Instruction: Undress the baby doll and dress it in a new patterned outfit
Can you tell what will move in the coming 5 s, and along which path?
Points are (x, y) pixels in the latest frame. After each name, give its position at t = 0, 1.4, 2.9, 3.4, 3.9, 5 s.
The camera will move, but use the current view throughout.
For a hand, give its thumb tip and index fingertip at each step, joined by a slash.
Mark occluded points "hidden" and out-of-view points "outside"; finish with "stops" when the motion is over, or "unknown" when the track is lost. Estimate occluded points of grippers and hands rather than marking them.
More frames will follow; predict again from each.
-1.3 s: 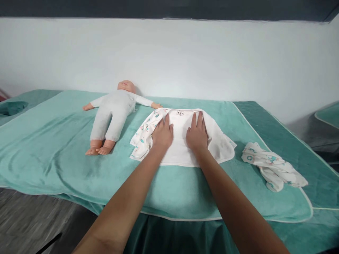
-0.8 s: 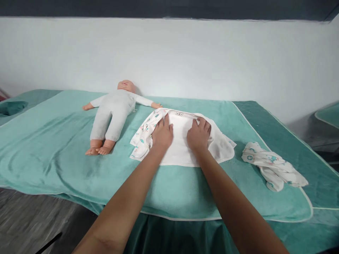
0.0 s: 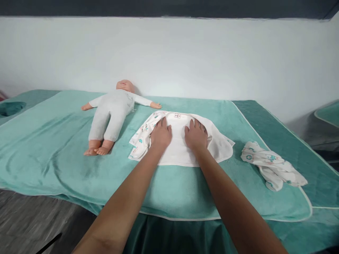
left hand: (170, 125)/(164, 116) (169, 125)/(164, 117) (167, 125)/(164, 119) (168, 125)/(165, 121) (171, 131)/(171, 128) (143, 148)/(144, 146)
right hand: (187, 126)/(192, 119) (182, 125)/(186, 118) (176, 128)/(183, 122) (179, 128)/(186, 123) (174, 129)/(179, 122) (158, 126)/(163, 115)

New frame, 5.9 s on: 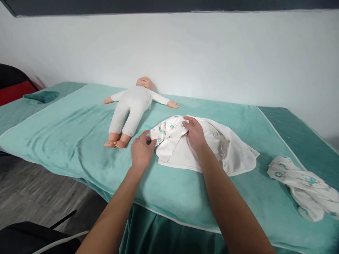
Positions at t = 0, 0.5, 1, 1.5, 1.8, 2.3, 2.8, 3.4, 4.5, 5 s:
left hand: (154, 140)/(151, 132) (144, 127)/(147, 118) (164, 135)/(167, 136) (156, 144)/(154, 139) (148, 148)/(147, 138) (161, 152)/(168, 150) stops
right hand: (183, 121)/(184, 118) (182, 121)/(184, 119) (185, 120)/(187, 117) (181, 122)/(182, 115) (170, 130)/(171, 116) (163, 128)/(163, 123) (168, 155)/(166, 141) (242, 142)/(244, 148) (223, 152)/(214, 147) (203, 133)/(204, 124)

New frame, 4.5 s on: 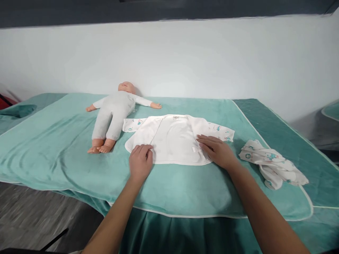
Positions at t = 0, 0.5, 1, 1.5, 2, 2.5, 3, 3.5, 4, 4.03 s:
right hand: (201, 143)/(195, 140) (185, 128)/(186, 120) (184, 133)/(186, 125) (164, 139)/(165, 128) (154, 121)/(158, 116) (155, 123)/(159, 117) (162, 131)/(159, 124) (190, 119)/(193, 119) (191, 116)/(191, 112) (190, 116)/(190, 112)

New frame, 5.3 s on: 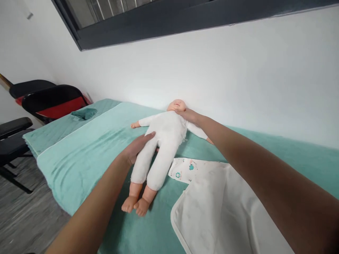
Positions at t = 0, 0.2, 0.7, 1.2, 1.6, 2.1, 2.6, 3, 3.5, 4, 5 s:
baby doll: (164, 136) (164, 136) outside outside outside outside outside outside outside outside outside
white patterned baby shirt: (233, 208) (233, 208) (233, 208) (233, 208) (233, 208) (233, 208) (229, 216) (230, 215) (242, 214) (271, 227) (262, 224)
left hand: (156, 131)/(160, 137) (152, 126)/(157, 131) outside outside outside (207, 181)/(207, 183) (215, 185)/(214, 190) (208, 179)/(207, 177) (223, 189)/(220, 189) (250, 178)/(248, 182) outside
right hand: (174, 109)/(175, 111) (177, 101)/(177, 103) (313, 176)/(291, 159) (275, 198)/(259, 174) (219, 190)/(221, 181) (252, 201)/(254, 192) (233, 188)/(238, 187) (276, 186)/(263, 179) outside outside outside

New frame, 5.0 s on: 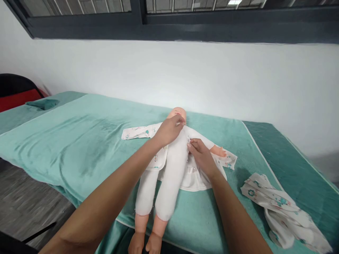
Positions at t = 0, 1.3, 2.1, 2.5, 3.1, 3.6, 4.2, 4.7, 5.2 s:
baby doll: (168, 152) (164, 142) (164, 146) (168, 150) stops
white patterned baby shirt: (183, 157) (181, 147) (179, 142) (173, 142) (169, 143) (168, 147) (165, 147) (164, 149) (162, 149)
left hand: (182, 123)/(185, 124) (193, 137)/(197, 135) (191, 127)/(196, 127) (170, 122)/(173, 121) (172, 123)/(172, 122) (151, 138)/(154, 135) (147, 174)/(148, 155) (141, 167)/(143, 160) (136, 167)/(137, 161)
right hand: (189, 143)/(189, 143) (244, 136)/(240, 144) (188, 160)/(189, 145) (185, 152)/(190, 145) (179, 174)/(179, 174) (179, 179)/(185, 175) (188, 171)/(189, 173) (189, 175)/(194, 175) (197, 183)/(200, 178)

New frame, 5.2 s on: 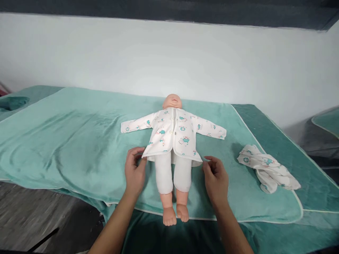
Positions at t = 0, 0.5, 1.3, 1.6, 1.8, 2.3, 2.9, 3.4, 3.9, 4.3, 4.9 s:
baby doll: (173, 137) (175, 136) (182, 123) stops
white patterned baby shirt: (174, 133) (178, 132) (184, 119) (185, 120) (184, 121) (184, 120) (185, 120) (191, 130) stops
white patterned baby pants: (267, 168) (267, 168) (267, 168) (267, 168) (267, 168) (267, 168) (267, 168) (267, 168) (247, 163) (226, 158) (161, 174)
left hand: (146, 155)/(145, 150) (159, 125)/(158, 122) (165, 117)/(160, 110) (150, 119)/(140, 113) (146, 119)/(138, 113) (143, 118)/(132, 113) (139, 118)/(131, 113) (149, 131)/(145, 124) (192, 187)/(198, 177) (208, 162)/(209, 139) (181, 126)/(172, 115)
right hand: (204, 160)/(204, 156) (193, 126)/(192, 124) (199, 119)/(199, 114) (218, 120)/(216, 116) (224, 120)/(224, 116) (229, 120)/(230, 116) (228, 119)/(230, 116) (214, 139)/(219, 129) unknown

